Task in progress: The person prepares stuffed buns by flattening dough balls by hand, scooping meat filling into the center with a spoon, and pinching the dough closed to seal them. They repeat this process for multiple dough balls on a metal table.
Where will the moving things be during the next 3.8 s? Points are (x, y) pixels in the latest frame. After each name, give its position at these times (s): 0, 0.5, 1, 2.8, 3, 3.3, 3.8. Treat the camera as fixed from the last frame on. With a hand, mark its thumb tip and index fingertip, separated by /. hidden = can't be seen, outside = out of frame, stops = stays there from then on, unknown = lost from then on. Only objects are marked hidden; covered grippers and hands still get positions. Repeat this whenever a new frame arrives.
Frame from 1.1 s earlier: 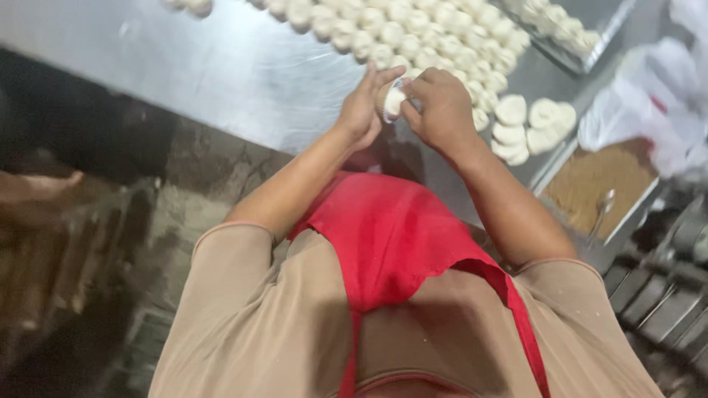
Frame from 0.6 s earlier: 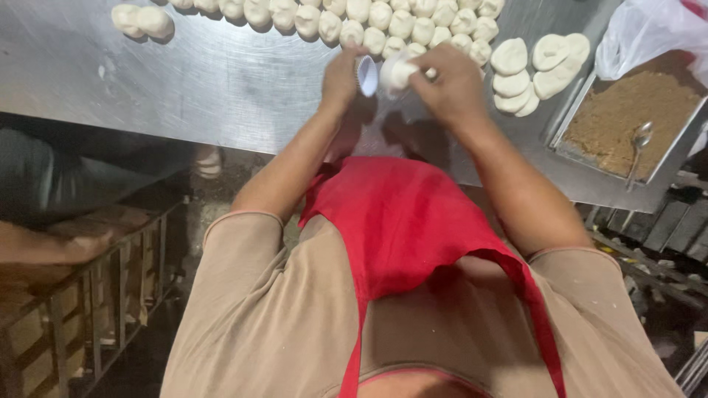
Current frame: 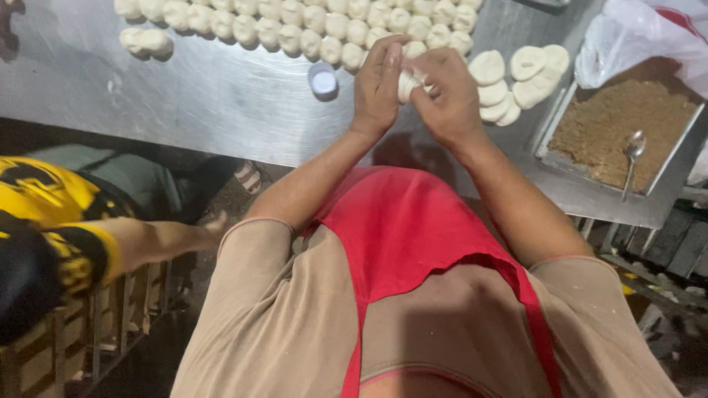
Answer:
stuffed white dough bun: (409, 85) (403, 95) (394, 90) hidden hidden hidden hidden
flattened white dough disc: (487, 67) (487, 67) (487, 67) (487, 67) (487, 67) (487, 67) (560, 74)
left hand: (395, 50)/(408, 42) (390, 60)/(406, 60) (386, 60)/(405, 71) (321, 75)/(326, 67) (361, 75)/(363, 63) (489, 65)/(493, 54) (474, 54)/(464, 46)
right hand: (418, 88)/(415, 68) (413, 92)/(408, 80) (401, 91)/(401, 84) unknown

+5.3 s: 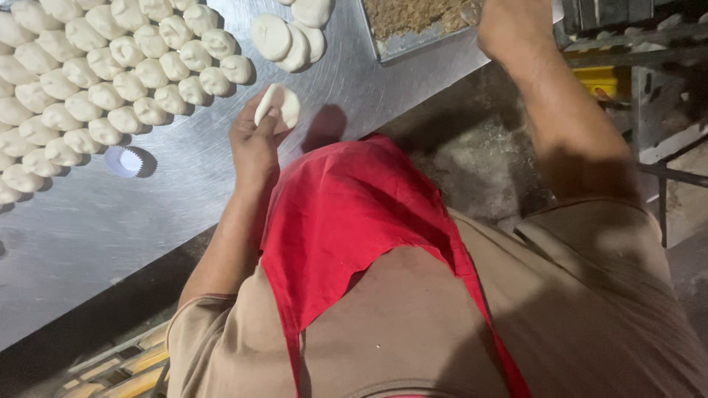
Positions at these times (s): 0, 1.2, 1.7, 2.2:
flattened white dough disc: (278, 107) (284, 97) (346, 49) (376, 22)
metal spoon: (473, 13) (473, 18) (470, 15) (429, 8)
left hand: (274, 111)/(274, 88) (284, 98)/(286, 87) (344, 49)/(346, 35) (377, 15)/outside
right hand: (494, 25)/(495, 18) (486, 26)/(477, 18) (480, 26)/(471, 14) (453, 13)/(441, 6)

